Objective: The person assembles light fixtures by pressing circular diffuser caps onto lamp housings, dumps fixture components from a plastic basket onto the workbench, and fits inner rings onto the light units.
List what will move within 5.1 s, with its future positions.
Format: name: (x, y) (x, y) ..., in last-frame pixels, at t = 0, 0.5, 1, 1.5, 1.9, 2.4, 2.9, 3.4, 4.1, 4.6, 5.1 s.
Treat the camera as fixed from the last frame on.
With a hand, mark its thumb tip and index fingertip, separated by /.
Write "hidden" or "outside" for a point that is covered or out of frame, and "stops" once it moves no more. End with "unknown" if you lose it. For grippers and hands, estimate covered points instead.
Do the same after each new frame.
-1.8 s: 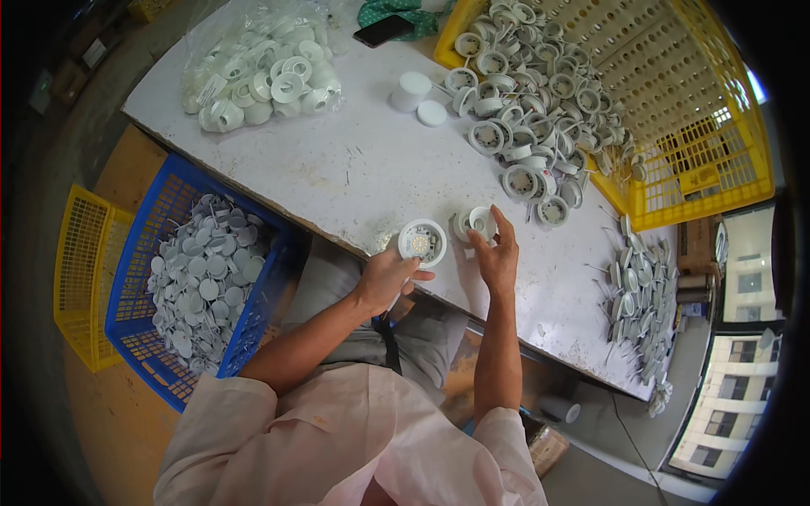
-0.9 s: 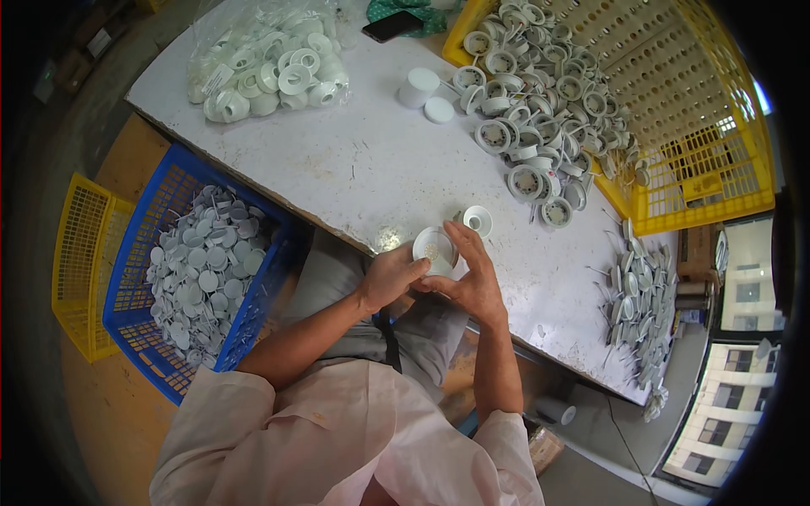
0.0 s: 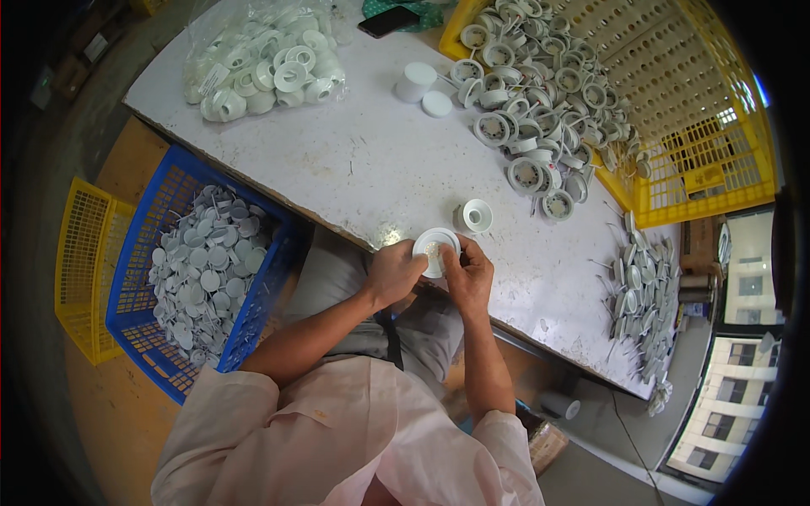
white lamp housing with wire: (437, 252) (453, 260) (530, 274) (626, 233) (626, 228) (626, 230) (625, 233) hidden hidden hidden hidden
white inner reflector ring: (437, 253) (455, 259) (532, 274) (627, 233) (627, 227) (627, 229) (627, 233) hidden hidden hidden hidden
white lamp housing with wire: hidden hidden (592, 178) (592, 178) (592, 178) (592, 178) (592, 177) (646, 224) (453, 317) (424, 329) (436, 286)
left hand: (421, 258)/(423, 258) (435, 266)/(430, 264) (482, 276)/(479, 278) (468, 282)/(476, 275) (467, 288)/(475, 281) (468, 290)/(478, 285) (478, 289)/(487, 282) (486, 290)/(493, 281) (461, 260)/(458, 284) (430, 277)/(438, 318) (428, 289)/(437, 292)
right hand: (444, 248)/(447, 239) (437, 286)/(467, 237) (508, 286)/(531, 257) (611, 232)/(626, 224) (615, 227)/(624, 227) (613, 230)/(624, 231) (574, 184)/(591, 177) (622, 222)/(649, 225) (459, 317)/(462, 266) (445, 341)/(428, 293) (433, 326)/(449, 248)

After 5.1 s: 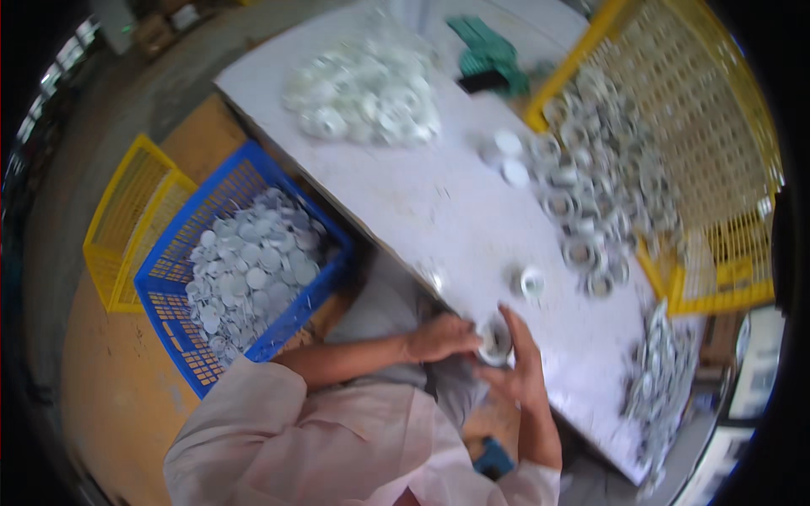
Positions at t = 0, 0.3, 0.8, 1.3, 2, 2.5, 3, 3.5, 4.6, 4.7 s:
white lamp housing with wire: (494, 340) (493, 338) (491, 336) (489, 327) (482, 319) (482, 313) (486, 312) (483, 322) (487, 326) (489, 326)
white inner reflector ring: (532, 281) (532, 281) (532, 281) (532, 281) (532, 281) (539, 288) (490, 315) (484, 322) (489, 326) (491, 326)
left hand: (479, 343)/(484, 347) (477, 349)/(487, 346) (479, 349)/(481, 345) (476, 338)/(481, 330) (471, 330)/(477, 324) (470, 325)/(478, 318) (481, 322)/(484, 315) (469, 326)/(472, 324) (474, 332)/(476, 331) (474, 333)/(476, 331)
right hand: (474, 376)/(506, 311) (475, 368)/(506, 307) (477, 358)/(505, 311) (494, 328)/(497, 316) (523, 300)/(552, 283) (530, 300)/(553, 283) (475, 338)/(503, 300) (492, 325)/(495, 309) (497, 333)/(507, 318) (498, 335)/(510, 319)

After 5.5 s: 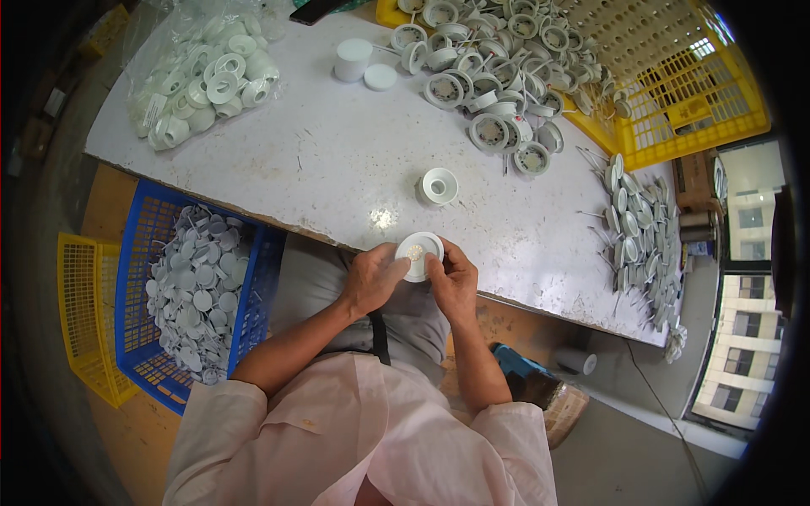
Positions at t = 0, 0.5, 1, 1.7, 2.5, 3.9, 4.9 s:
white lamp housing with wire: (419, 256) (419, 258) (427, 260) (572, 289) (614, 276) stops
white inner reflector ring: (419, 256) (419, 257) (427, 259) (571, 289) (614, 277) (621, 277) (621, 277)
white lamp housing with wire: (532, 158) (532, 158) (532, 158) (532, 158) (532, 158) (532, 158) (486, 278)
left hand: (404, 264)/(406, 257) (405, 260)/(404, 259) (411, 267)/(410, 265) (453, 279)/(454, 277) (447, 277)/(449, 275) (451, 281)/(453, 280) (470, 316)/(485, 248)
right hand: (428, 259)/(429, 241) (429, 262)/(431, 245) (411, 283)/(437, 234) (555, 290)/(573, 282) (597, 278)/(619, 278) (553, 190)/(563, 186) (503, 269)/(495, 253)

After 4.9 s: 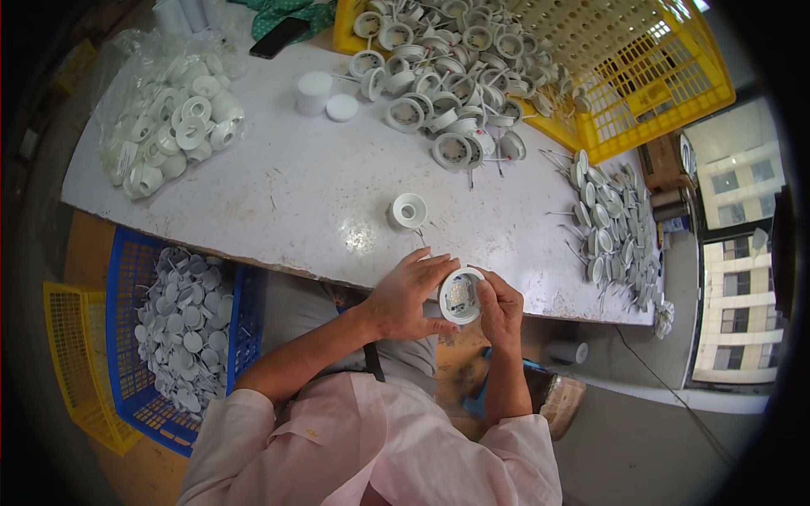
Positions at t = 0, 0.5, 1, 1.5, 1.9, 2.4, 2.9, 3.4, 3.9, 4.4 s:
white lamp housing with wire: (462, 296) (438, 330) (420, 279) (375, 258) (365, 262) (370, 256) (375, 263) (380, 270) (381, 271) (392, 270)
white inner reflector ring: (409, 210) (409, 210) (409, 210) (409, 210) (411, 208) (408, 217) (377, 262) (381, 270) (381, 271) (393, 270)
left hand: (452, 332)/(457, 266) (424, 331)/(434, 323) (407, 297)/(408, 280) (368, 276)/(372, 267) (360, 277)/(365, 270) (363, 272)/(369, 264) (364, 275)/(371, 270) (366, 280)/(369, 272) (368, 278)/(371, 273) (386, 276)/(388, 273)
right hand: (478, 283)/(469, 269) (445, 305)/(432, 291) (422, 282)/(424, 251) (412, 237)/(432, 204) (405, 224)/(425, 195) (411, 238)/(427, 210) (377, 285)/(386, 239) (390, 265)/(389, 251) (393, 266)/(393, 252) (390, 293)/(397, 247)

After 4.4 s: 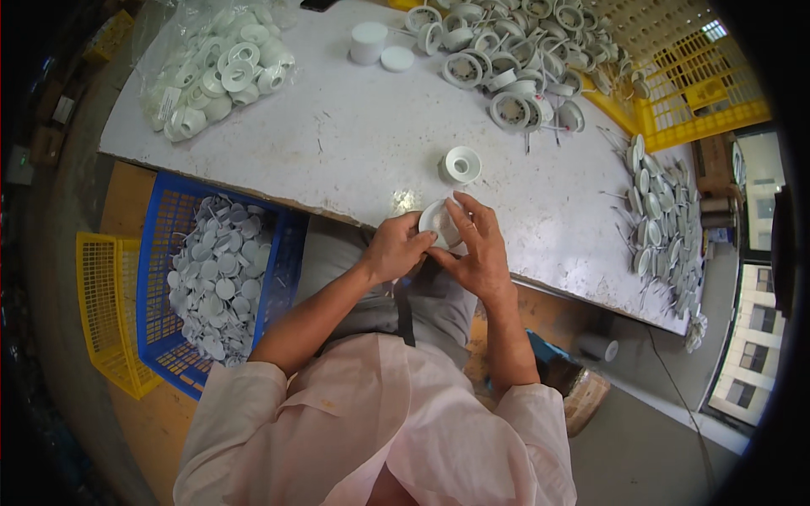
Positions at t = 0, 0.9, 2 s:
white lamp housing with wire: (440, 225) (623, 244) (635, 254)
white inner reflector ring: (442, 225) (623, 243) (636, 255)
right hand: (435, 251)/(448, 202) (609, 240)/(623, 246) (566, 129)/(588, 130)

